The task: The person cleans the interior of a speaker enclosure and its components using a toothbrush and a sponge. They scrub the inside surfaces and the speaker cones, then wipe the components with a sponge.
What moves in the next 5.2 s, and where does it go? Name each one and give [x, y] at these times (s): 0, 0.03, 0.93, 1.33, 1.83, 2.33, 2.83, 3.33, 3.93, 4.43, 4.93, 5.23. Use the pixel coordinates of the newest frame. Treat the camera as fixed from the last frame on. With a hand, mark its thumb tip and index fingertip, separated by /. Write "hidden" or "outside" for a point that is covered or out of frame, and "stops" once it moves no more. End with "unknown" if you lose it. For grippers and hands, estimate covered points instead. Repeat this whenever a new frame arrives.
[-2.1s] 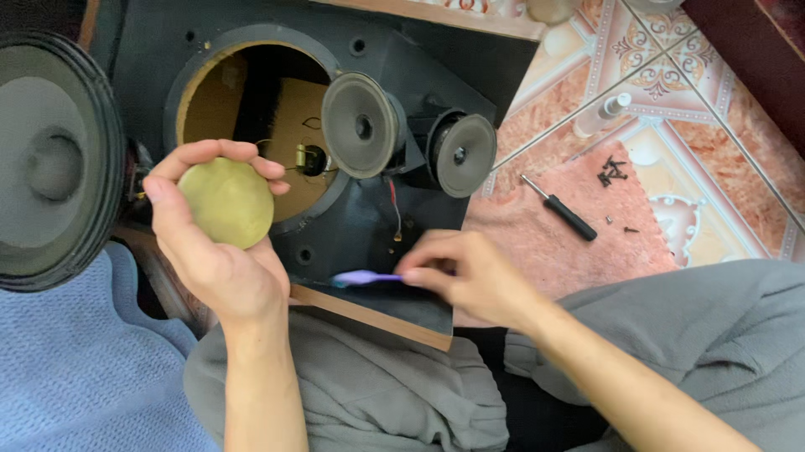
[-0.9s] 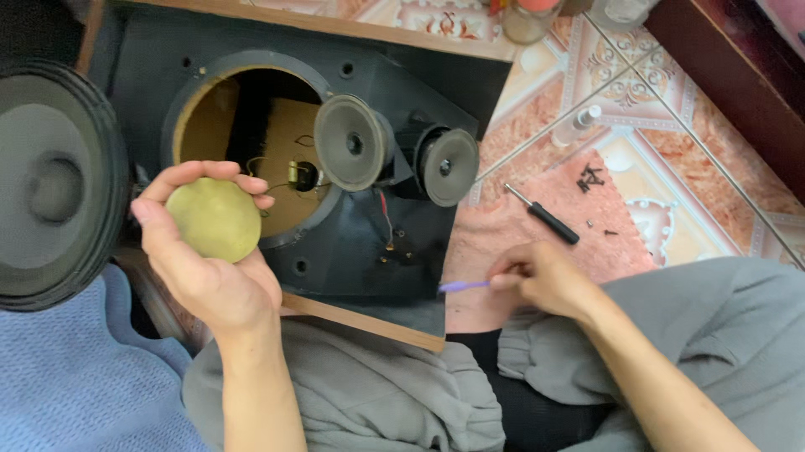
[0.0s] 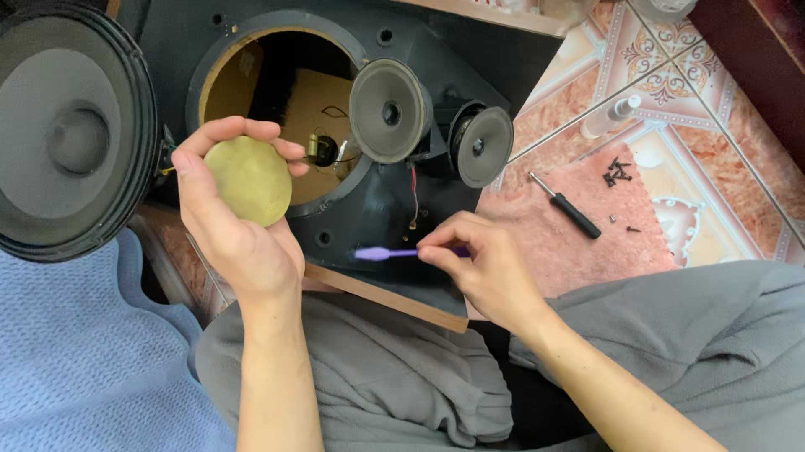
purple toothbrush: [416, 252] [418, 250] [403, 245] [438, 234] [494, 230] [433, 195] [430, 208] [456, 213] [470, 203] [476, 212] [470, 235] [453, 261]
round yellow sponge: [248, 181] [247, 181] [248, 182] [295, 161] [354, 116] [364, 287] [360, 288] [359, 280] [333, 225] [371, 155] [367, 126] [352, 127]
small speaker driver with bracket: [391, 112] [391, 112] [391, 112] [391, 112] [387, 122] [421, 245] [417, 242] [418, 239] [393, 194] [419, 147] [419, 129] [409, 126]
left hand: [183, 159]/[245, 130] [182, 159]/[245, 130] [186, 159]/[246, 132] [389, 165]/[321, 123] [419, 160]/[373, 72] [414, 277]/[399, 224] [414, 278]/[395, 225] [414, 277]/[397, 219] [413, 243]/[368, 154] [438, 189]/[415, 91] [436, 168]/[416, 75] [427, 156]/[396, 82]
right hand: [428, 252]/[431, 251] [424, 250]/[427, 248] [410, 240]/[409, 241] [444, 234]/[444, 232] [503, 235]/[496, 236] [447, 206]/[447, 208] [444, 211]/[441, 213] [458, 214]/[463, 213] [480, 205]/[480, 207] [478, 220]/[483, 220] [474, 234]/[477, 237] [459, 258]/[463, 260]

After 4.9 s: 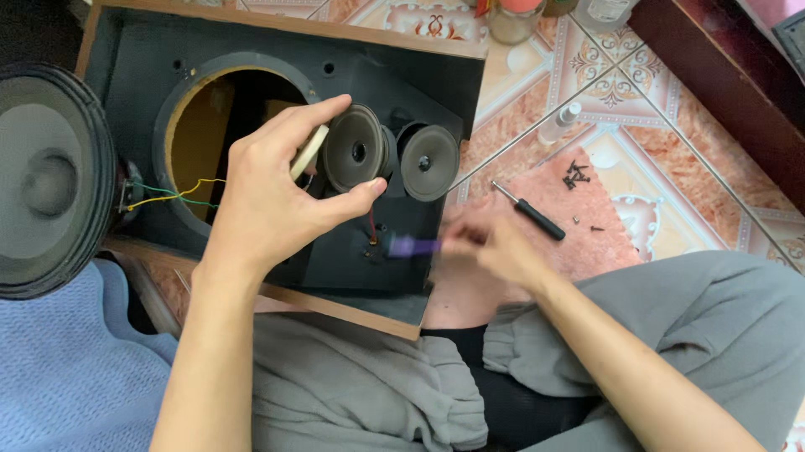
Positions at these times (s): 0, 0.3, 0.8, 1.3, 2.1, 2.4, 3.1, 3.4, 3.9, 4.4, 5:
purple toothbrush: [438, 246] [419, 272] [406, 262] [391, 265] [402, 277] [458, 279] [433, 263] [446, 255] [456, 272] [470, 277] [491, 249]
round yellow sponge: [308, 152] [296, 154] [296, 162] [294, 163] [295, 169] [296, 170] [298, 172] [294, 176] [240, 209] [237, 193] [226, 186]
left hand: [377, 185]/[349, 103] [369, 175]/[334, 111] [372, 176]/[327, 114] [374, 174]/[318, 110] [376, 171]/[323, 116] [375, 170]/[321, 116] [374, 171]/[325, 119] [374, 184]/[322, 121] [254, 186]/[239, 157] [241, 170]/[217, 175] [225, 160]/[202, 166]
right hand: [441, 245]/[444, 247] [428, 269]/[432, 271] [423, 259]/[425, 259] [410, 261]/[415, 261] [418, 274]/[420, 274] [473, 276]/[477, 277] [444, 259]/[446, 260] [446, 248]/[460, 253] [457, 262]/[459, 261] [463, 267]/[466, 271] [495, 258]/[472, 249]

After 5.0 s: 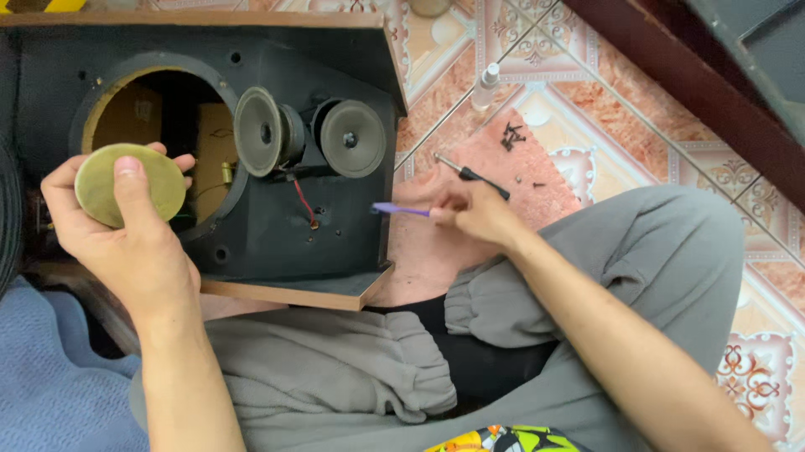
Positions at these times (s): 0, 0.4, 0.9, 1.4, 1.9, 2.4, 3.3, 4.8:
purple toothbrush: [425, 212] [417, 241] [406, 199] [435, 225] [452, 256] stops
round yellow sponge: [130, 186] [127, 185] [127, 185] [128, 183] [123, 182] [133, 202] [201, 104] [139, 246]
small speaker driver with bracket: [268, 132] [268, 132] [268, 132] [268, 132] [268, 132] [268, 132] [268, 132] [236, 208]
small clear spray bottle: [485, 88] [485, 88] [485, 88] [485, 88] [507, 67] [339, 60] [422, 192] [469, 86]
left hand: [122, 160]/[98, 169] [119, 157]/[97, 168] [123, 158]/[96, 167] [41, 175]/[89, 129] [55, 173]/[94, 128] [79, 195]/[114, 155] [274, 114]/[217, 65] [245, 231]/[171, 198]
right hand: [444, 224]/[420, 219] [431, 237]/[425, 239] [418, 210]/[418, 209] [451, 224]/[451, 222] [481, 70]/[500, 46] [342, 80]/[291, 3] [415, 210]/[408, 167] [453, 173]/[461, 167]

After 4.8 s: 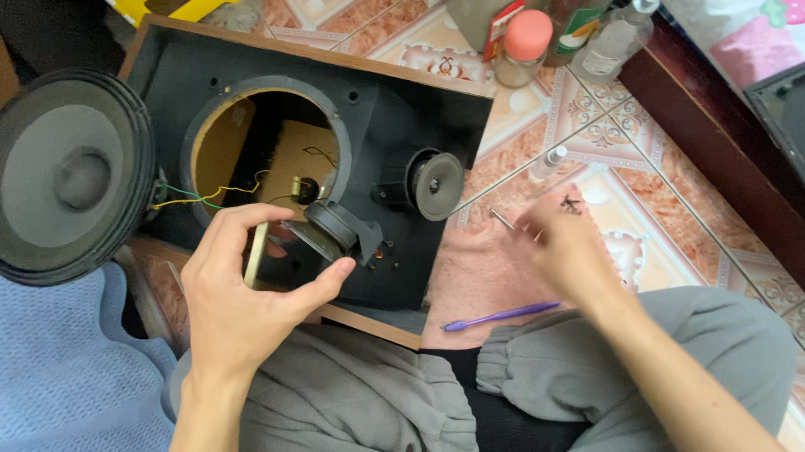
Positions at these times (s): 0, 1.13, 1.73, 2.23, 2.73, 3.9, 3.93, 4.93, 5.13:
purple toothbrush: [501, 315] [501, 315] [487, 321] [418, 105] [337, 108] [370, 97] [374, 87] [478, 165] [445, 136]
round yellow sponge: [255, 254] [253, 243] [253, 243] [258, 240] [260, 239] stops
small speaker driver with bracket: [332, 234] [317, 221] [313, 223] [318, 216] [322, 218] [319, 226] stops
left hand: [344, 258]/[292, 216] [319, 235]/[273, 201] [312, 231]/[276, 193] [318, 226]/[279, 188] [320, 224]/[282, 189] [321, 234]/[288, 191] [321, 233]/[289, 191] [313, 236]/[285, 188] [312, 236]/[283, 189]
right hand: [513, 237]/[521, 234] [408, 232]/[423, 132] [498, 321]/[501, 314] [441, 103]/[444, 107] [348, 95]/[354, 100] [379, 85]/[376, 100] [379, 81]/[382, 91] [485, 184]/[482, 181] [452, 153]/[451, 147]

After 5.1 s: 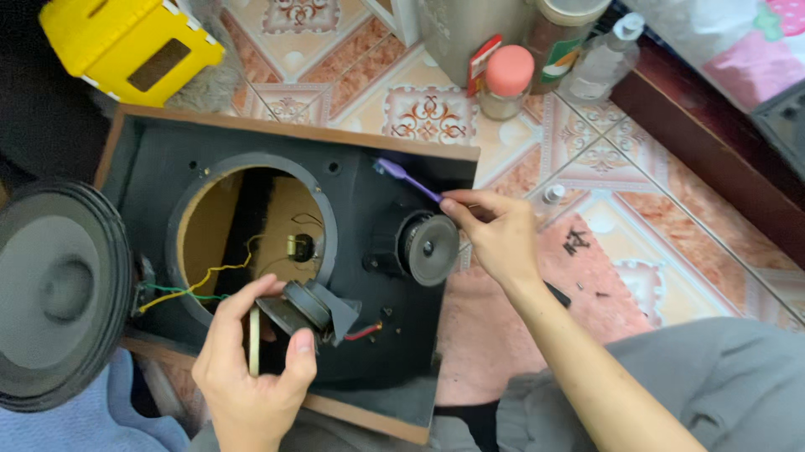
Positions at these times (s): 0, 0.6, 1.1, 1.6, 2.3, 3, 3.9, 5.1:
purple toothbrush: [434, 196] [420, 204] [456, 203] [478, 210] [491, 228] [481, 265] [454, 341] [520, 371]
round yellow sponge: [254, 342] [253, 339] [253, 341] [250, 343] [252, 344] [256, 344] [247, 356] [307, 347]
small speaker driver with bracket: [306, 311] [307, 310] [300, 312] [297, 315] [295, 315] [298, 316] [303, 317] [381, 328]
left hand: [302, 330]/[268, 282] [301, 330]/[268, 281] [297, 331]/[263, 281] [292, 328]/[258, 281] [286, 324]/[258, 283] [289, 327]/[259, 281] [305, 336]/[257, 290] [369, 394]/[370, 293]
right hand: [444, 206]/[442, 200] [443, 208]/[438, 201] [464, 215]/[464, 204] [480, 223]/[478, 214] [494, 245]/[489, 247] [487, 265]/[482, 260] [467, 325]/[468, 311] [403, 360]/[404, 290]

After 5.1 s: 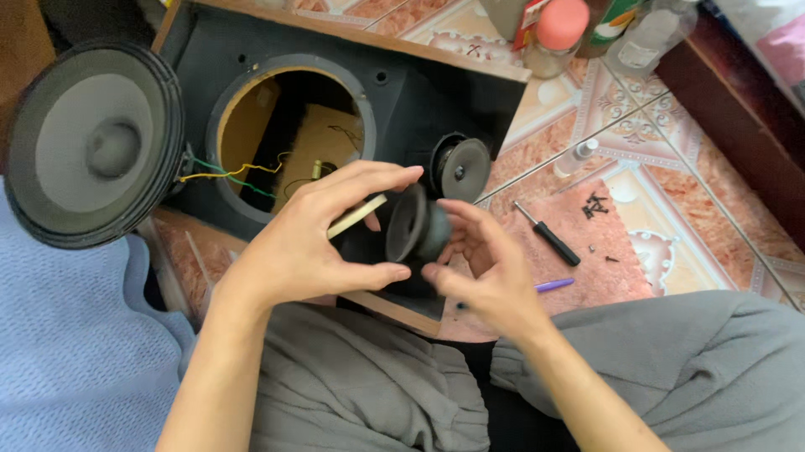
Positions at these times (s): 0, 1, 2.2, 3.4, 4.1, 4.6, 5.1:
round yellow sponge: [356, 216] [363, 211] [354, 217] [319, 219] [317, 215] [314, 216] [310, 213]
small speaker driver with bracket: [418, 226] [421, 208] [409, 230] [375, 228] [369, 227] stops
small clear spray bottle: [575, 158] [575, 158] [575, 158] [575, 158] [575, 158] [579, 155] [621, 225]
left hand: [404, 272]/[423, 175] [417, 257]/[410, 159] [397, 261]/[406, 195] [376, 256]/[376, 196] [364, 254]/[370, 203] [363, 251]/[368, 201] [360, 262]/[365, 204]
right hand: [428, 269]/[439, 205] [434, 254]/[449, 201] [430, 272]/[455, 209] [415, 274]/[420, 217] [553, 177]/[603, 127] [568, 162]/[575, 138] [672, 189]/[592, 206]

